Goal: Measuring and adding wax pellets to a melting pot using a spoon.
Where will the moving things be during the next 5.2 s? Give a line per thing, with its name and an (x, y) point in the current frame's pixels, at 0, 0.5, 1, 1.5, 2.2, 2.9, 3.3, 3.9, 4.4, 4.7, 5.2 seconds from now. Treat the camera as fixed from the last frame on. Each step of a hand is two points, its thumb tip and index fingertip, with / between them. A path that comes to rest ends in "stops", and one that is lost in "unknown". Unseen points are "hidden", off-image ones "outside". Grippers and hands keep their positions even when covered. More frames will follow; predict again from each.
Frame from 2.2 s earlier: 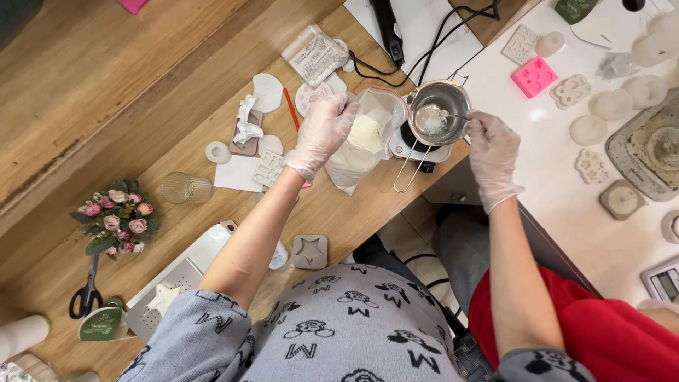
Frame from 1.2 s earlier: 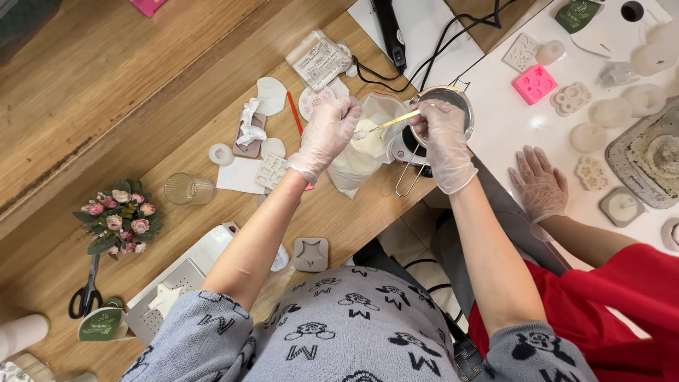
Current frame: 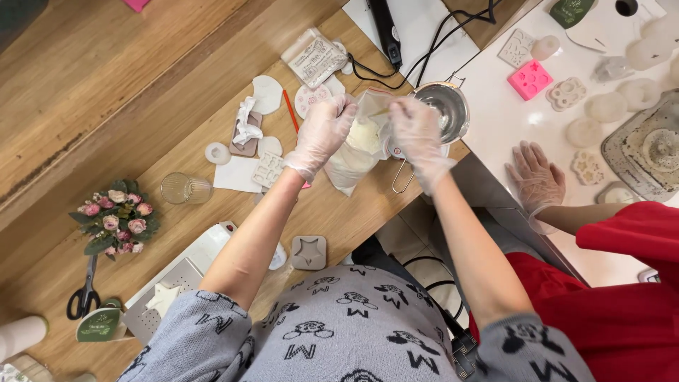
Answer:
long gold spoon: (377, 114) (381, 119) (398, 115) (473, 99) (388, 120) (370, 129) stops
left hand: (356, 110)/(353, 117) (354, 111)/(350, 119) (358, 107)/(357, 114) (357, 107)/(357, 118) (356, 110)/(357, 116) (350, 114)/(350, 121) (347, 116)/(347, 123) (350, 114)/(350, 120) (346, 116)/(345, 122) (340, 117)/(338, 126) (336, 117)/(336, 123)
right hand: (395, 104)/(389, 103) (405, 106)/(397, 106) (438, 101)/(430, 98) (523, 96)/(514, 95) (423, 111)/(418, 104) (424, 170)/(434, 172) (425, 171)/(433, 173) (428, 171)/(421, 172) (428, 171)/(420, 171) (428, 175)/(422, 176) (422, 172)/(417, 173)

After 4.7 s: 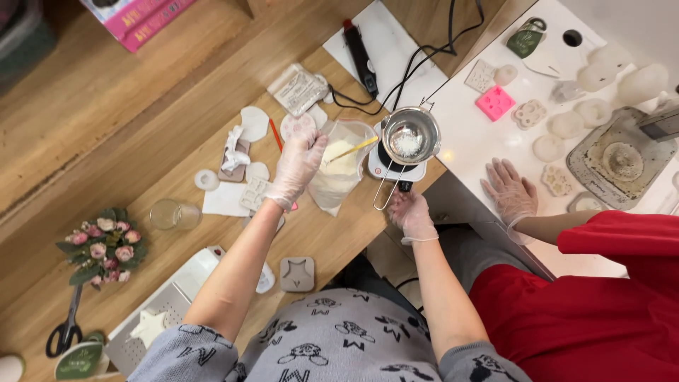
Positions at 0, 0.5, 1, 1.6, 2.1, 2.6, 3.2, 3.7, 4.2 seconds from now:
long gold spoon: (353, 150) (353, 150) (353, 150) (353, 150) (353, 150) (353, 150) (353, 150) (342, 158) (331, 149)
right hand: (409, 189)/(404, 191) (404, 186)/(399, 187) (407, 187)/(395, 185) (407, 185)/(394, 184) (407, 185)/(394, 186) (404, 187)/(392, 185) (422, 151)/(422, 150) (356, 146)/(361, 134) (345, 145)/(339, 144)

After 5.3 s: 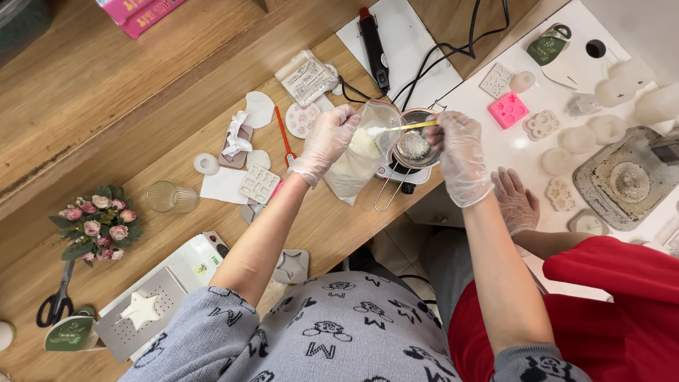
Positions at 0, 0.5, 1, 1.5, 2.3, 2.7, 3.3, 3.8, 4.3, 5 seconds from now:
long gold spoon: (405, 127) (426, 142) (412, 128) (371, 136) (458, 111) (438, 138) (439, 139) (368, 129) (377, 133) (402, 126)
right hand: (441, 116)/(434, 118) (449, 149)/(441, 146) (438, 120)/(428, 118) (391, 123)/(384, 125) (497, 108)/(488, 108) (453, 145)/(447, 140) (460, 143)/(452, 139) (380, 122)/(375, 123) (407, 122)/(399, 122) (440, 116)/(430, 116)

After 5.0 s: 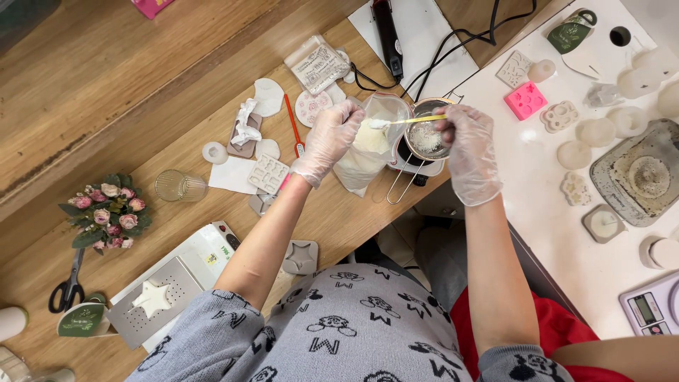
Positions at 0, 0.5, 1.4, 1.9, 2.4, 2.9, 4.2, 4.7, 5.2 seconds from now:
long gold spoon: (410, 120) (454, 134) (385, 131) (413, 119) (457, 132) (381, 129) (470, 121) (406, 125) (387, 135)
left hand: (360, 118)/(362, 123) (359, 117)/(363, 122) (357, 118)/(360, 123) (360, 118)/(362, 123) (355, 117)/(358, 122) (337, 129)/(340, 134) (364, 114)/(367, 121) (366, 117)/(369, 121) (364, 120)/(365, 125)
right hand: (449, 110)/(439, 110) (479, 138)/(473, 132) (407, 116)/(399, 121) (451, 103)/(441, 107) (476, 131)/(468, 128) (413, 116)/(406, 118) (504, 120)/(497, 120) (434, 109)/(426, 112) (410, 121)/(402, 123)

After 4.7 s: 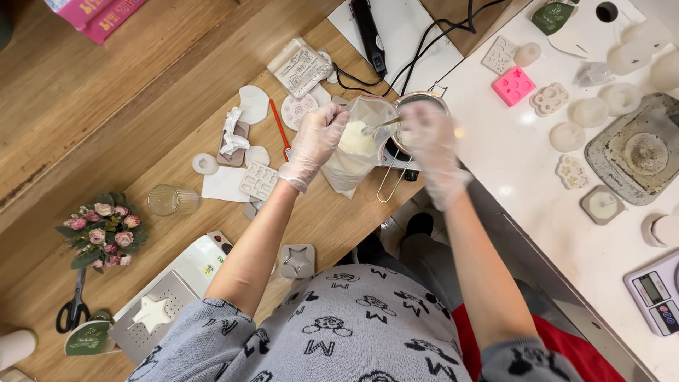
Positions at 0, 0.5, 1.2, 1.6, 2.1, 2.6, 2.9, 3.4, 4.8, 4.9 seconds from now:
long gold spoon: (385, 124) (369, 135) (392, 123) (393, 123) (455, 109) (416, 119) (361, 130) (373, 128) (369, 128) (364, 130)
right hand: (410, 106)/(404, 109) (390, 119)/(383, 122) (425, 108)/(416, 111) (427, 107)/(419, 109) (492, 102)/(483, 103) (441, 103)/(426, 105) (373, 119)/(368, 122) (399, 114)/(392, 117) (381, 116)/(375, 120) (381, 115)/(373, 118)

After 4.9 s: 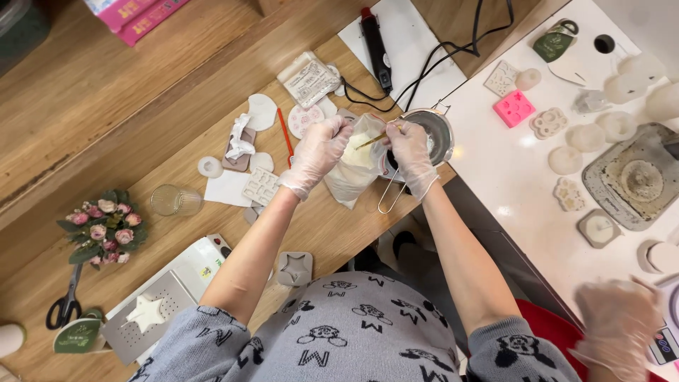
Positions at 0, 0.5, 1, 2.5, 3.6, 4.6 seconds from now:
long gold spoon: (371, 141) (380, 141) (396, 133) (374, 141) (456, 133) (388, 140)
right hand: (388, 127)/(380, 130) (407, 127)/(399, 129) (430, 114)/(421, 116) (399, 126)/(391, 128) (485, 129)/(472, 126) (418, 124)/(409, 127)

